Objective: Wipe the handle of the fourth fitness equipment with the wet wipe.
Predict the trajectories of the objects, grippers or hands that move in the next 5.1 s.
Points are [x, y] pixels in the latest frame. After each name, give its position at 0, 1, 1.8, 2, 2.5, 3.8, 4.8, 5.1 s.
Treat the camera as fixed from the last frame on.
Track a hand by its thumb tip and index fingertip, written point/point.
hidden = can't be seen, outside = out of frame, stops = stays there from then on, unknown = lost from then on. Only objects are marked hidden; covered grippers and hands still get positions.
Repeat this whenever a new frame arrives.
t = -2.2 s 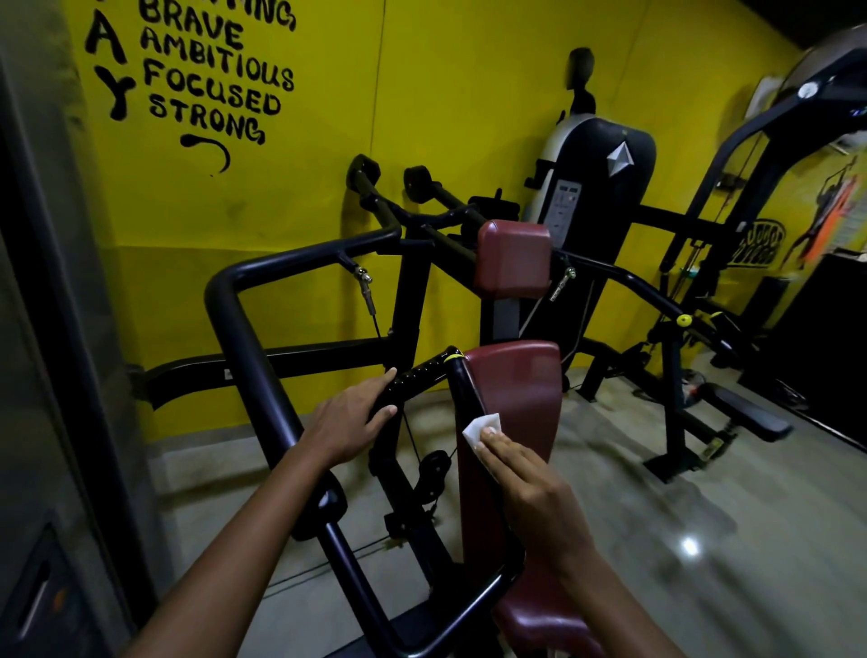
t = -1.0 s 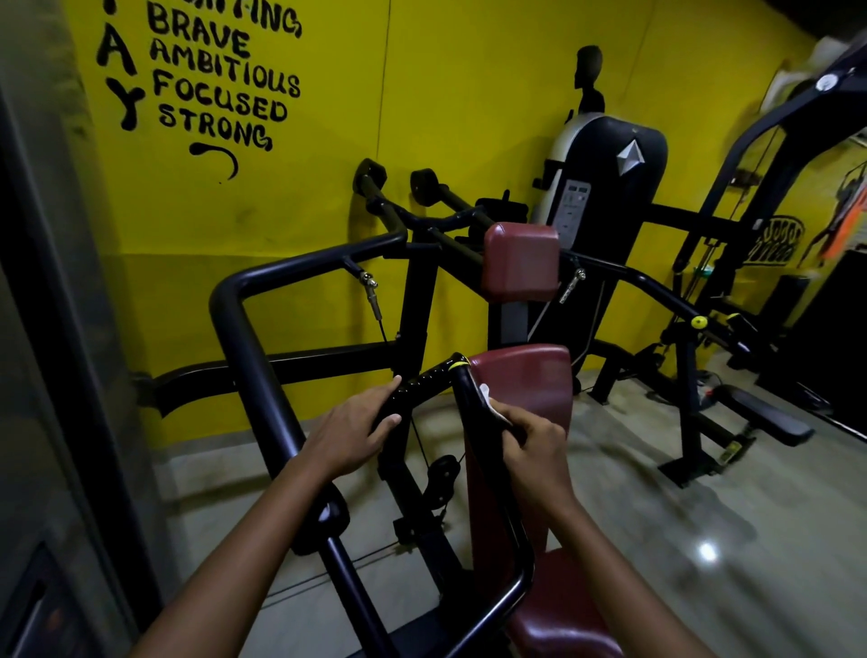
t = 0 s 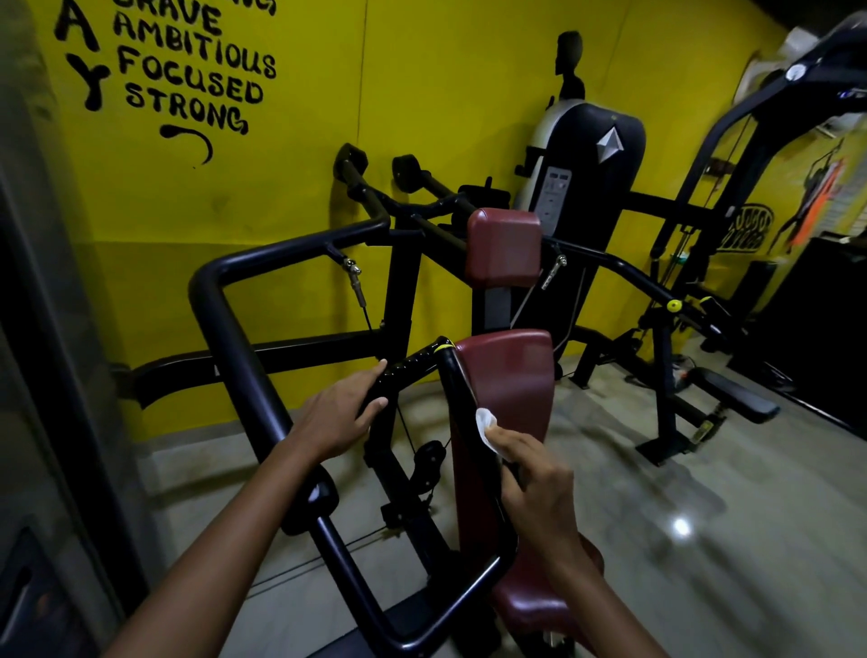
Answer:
white wet wipe: [485, 426] [434, 347] [441, 385] [447, 404] [437, 387] [364, 374] [412, 352] [427, 342]
left hand: [386, 395]/[385, 352] [385, 392]/[384, 349] [382, 392]/[382, 348] [382, 392]/[381, 349] [381, 393]/[381, 347] [289, 401]/[261, 347] stops
right hand: [506, 467]/[492, 430] [443, 383]/[432, 369] [449, 422]/[449, 421] [455, 444]/[462, 451] [450, 425]/[449, 428] [388, 406]/[371, 381] [426, 422]/[416, 367] [425, 410]/[424, 360]

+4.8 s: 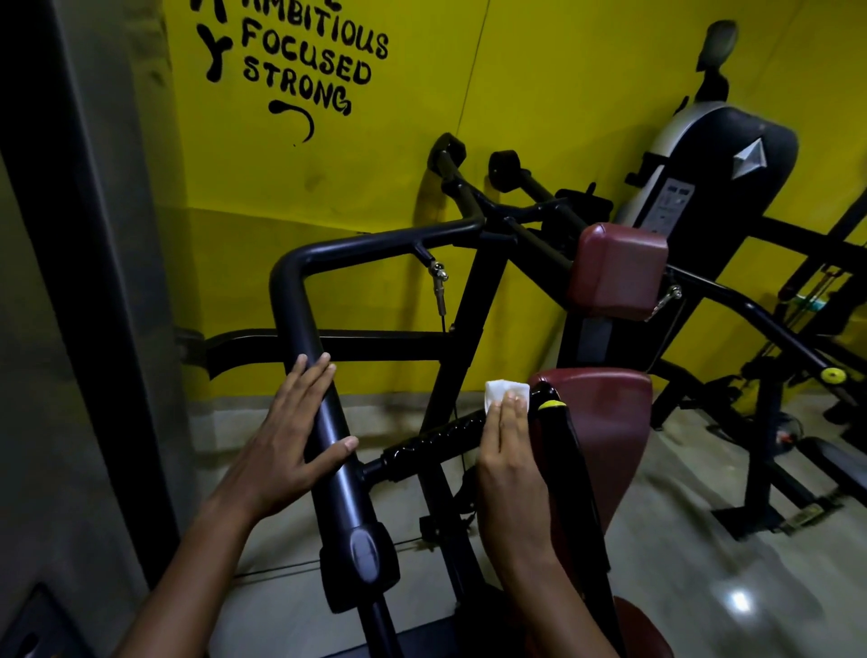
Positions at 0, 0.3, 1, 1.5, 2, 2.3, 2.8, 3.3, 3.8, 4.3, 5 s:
white wet wipe: [505, 395] [526, 385] [400, 440] [421, 430] [438, 422] hidden hidden hidden [408, 457] [464, 448] [516, 420]
right hand: [511, 486]/[508, 414] [512, 470]/[519, 407] [420, 451]/[407, 435] [454, 432]/[415, 421] [472, 414]/[446, 405] [483, 407]/[455, 403] [512, 382]/[498, 383] [417, 434]/[399, 424] [428, 495]/[403, 470] [476, 483]/[464, 459] [506, 490]/[520, 419]

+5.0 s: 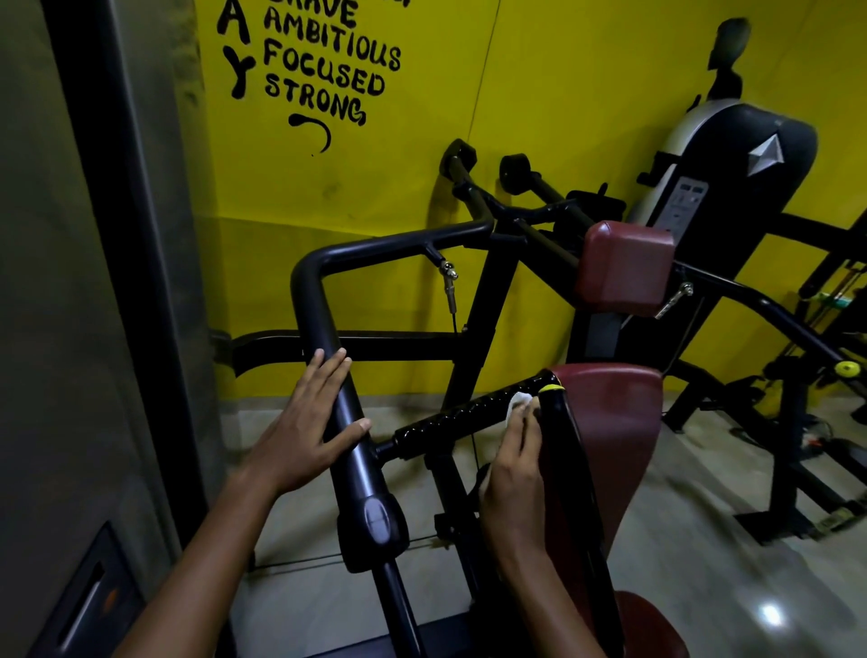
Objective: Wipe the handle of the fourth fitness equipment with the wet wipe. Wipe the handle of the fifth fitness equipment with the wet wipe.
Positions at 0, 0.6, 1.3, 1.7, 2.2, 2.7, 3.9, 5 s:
white wet wipe: [519, 404] [497, 415] [416, 447] [431, 439] outside hidden hidden hidden
left hand: [370, 421]/[350, 354] [369, 421]/[350, 355] [371, 425]/[350, 360] [364, 448]/[353, 398] outside unknown
right hand: [509, 469]/[522, 402] [497, 494]/[498, 421] [411, 473]/[413, 461] [438, 417]/[448, 415] [472, 649]/[496, 652] unknown

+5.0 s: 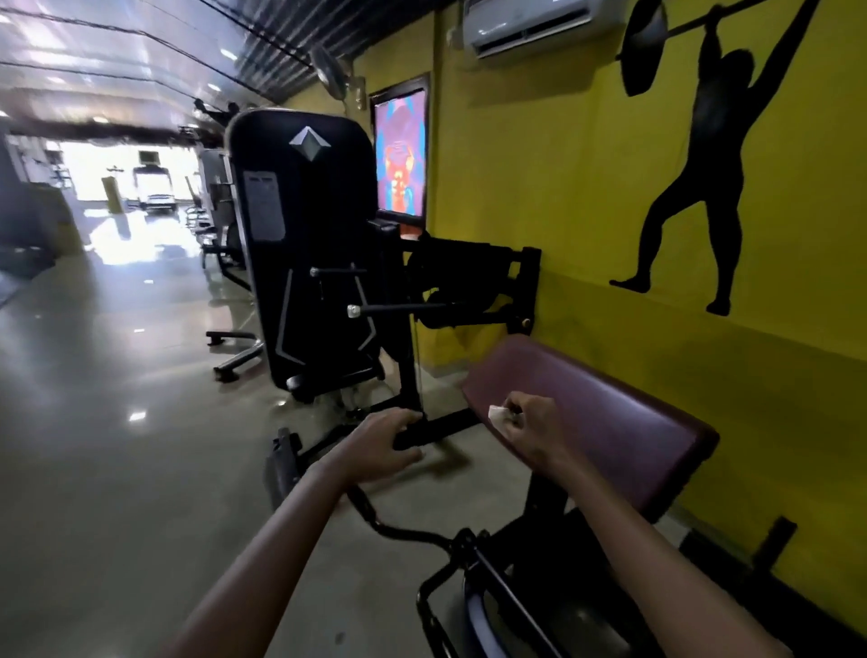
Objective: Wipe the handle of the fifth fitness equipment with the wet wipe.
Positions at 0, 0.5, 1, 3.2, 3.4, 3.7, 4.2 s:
white wet wipe: [501, 419] [601, 398] [625, 535] hidden hidden outside outside
left hand: [427, 440]/[425, 408] [513, 382]/[528, 365] [514, 461]/[559, 454] outside outside stops
right hand: [501, 410]/[516, 419] [602, 392]/[610, 404] [625, 553]/[621, 549] unknown

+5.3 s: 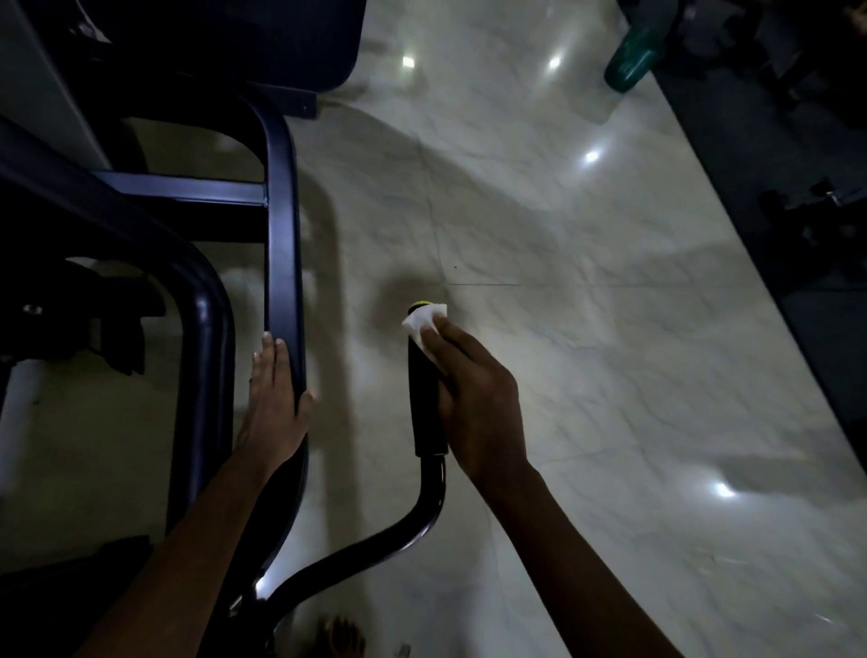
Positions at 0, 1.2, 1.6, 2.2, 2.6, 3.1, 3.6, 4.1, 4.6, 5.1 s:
white wet wipe: [424, 323] [446, 410] [444, 372] [398, 344] [396, 369] [403, 398] [394, 366] [390, 339] outside outside
left hand: [311, 388]/[279, 343] [305, 413]/[272, 365] [305, 413]/[272, 365] [304, 413]/[270, 366] [303, 416]/[270, 369] [301, 418]/[265, 374] [300, 420]/[262, 378] [303, 451]/[272, 401] [325, 635]/[279, 557] outside
right hand: [438, 360]/[425, 320] [450, 451]/[451, 401] [450, 404]/[442, 361] [413, 375]/[405, 370] [426, 393]/[412, 400] [425, 437]/[415, 437] [433, 403]/[415, 403] [419, 351]/[394, 349] outside/[401, 652] outside

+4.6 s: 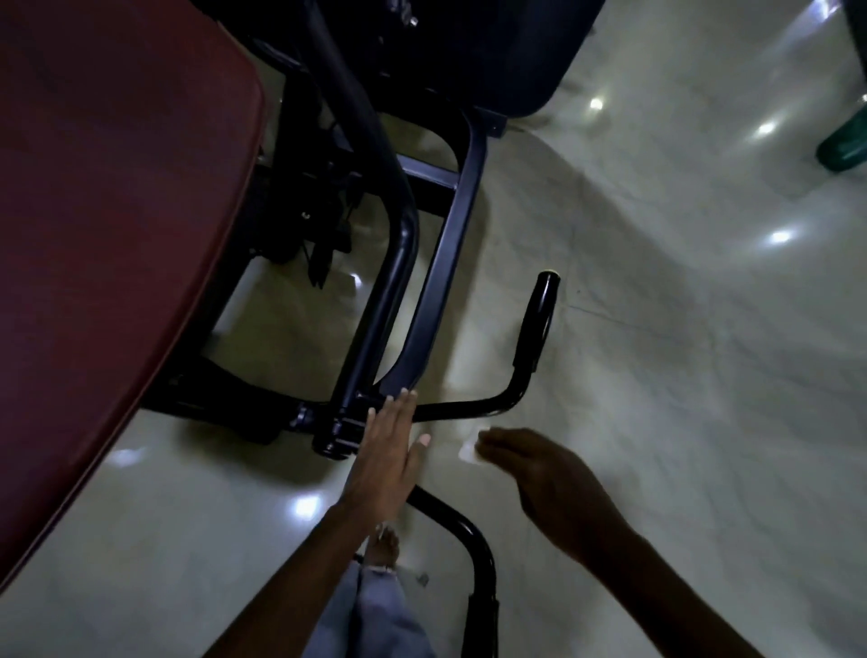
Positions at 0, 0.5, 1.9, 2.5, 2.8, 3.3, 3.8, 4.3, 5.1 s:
white wet wipe: [473, 446] [479, 623] outside outside [475, 629] [494, 635] outside outside [462, 650]
left hand: [429, 432]/[411, 389] [473, 533]/[461, 482] [463, 554]/[453, 496] [466, 551]/[452, 498] [462, 543]/[449, 497] [461, 555]/[447, 497] [461, 556]/[447, 499] [462, 555]/[447, 500] [450, 538]/[447, 488]
right hand: [518, 464]/[475, 447] outside/[472, 655] outside outside outside/[479, 632] outside/[494, 630] outside outside outside

